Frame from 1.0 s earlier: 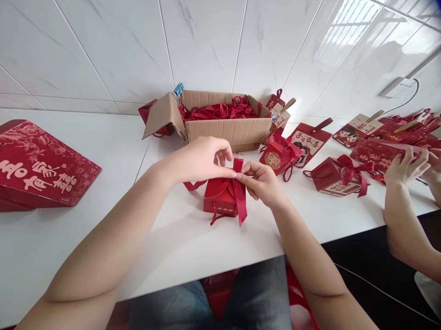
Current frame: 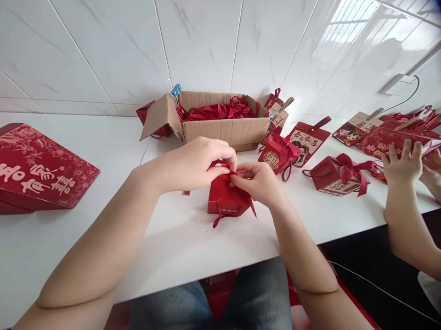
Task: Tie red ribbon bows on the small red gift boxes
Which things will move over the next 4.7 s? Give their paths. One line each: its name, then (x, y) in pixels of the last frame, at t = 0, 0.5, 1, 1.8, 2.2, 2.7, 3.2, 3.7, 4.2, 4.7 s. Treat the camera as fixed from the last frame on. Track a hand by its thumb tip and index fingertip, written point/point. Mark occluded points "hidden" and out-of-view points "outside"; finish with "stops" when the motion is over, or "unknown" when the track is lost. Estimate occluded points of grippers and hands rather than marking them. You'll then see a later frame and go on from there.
left hand: (223, 168)/(230, 176) (233, 159)/(236, 158) (238, 169)/(227, 176) (234, 171)/(234, 173) (230, 169)/(235, 171) (233, 167)/(236, 171) (233, 174)/(232, 179) (230, 173)/(233, 179) (230, 175)/(232, 180) (229, 175)/(227, 180)
right hand: (233, 180)/(229, 181) (229, 177)/(227, 184) (233, 172)/(230, 177) (235, 170)/(235, 171) (238, 170)/(236, 171) (238, 167)/(238, 182) (238, 166)/(235, 177) (252, 170)/(247, 159) (257, 176)/(251, 162) (248, 174)/(237, 173)

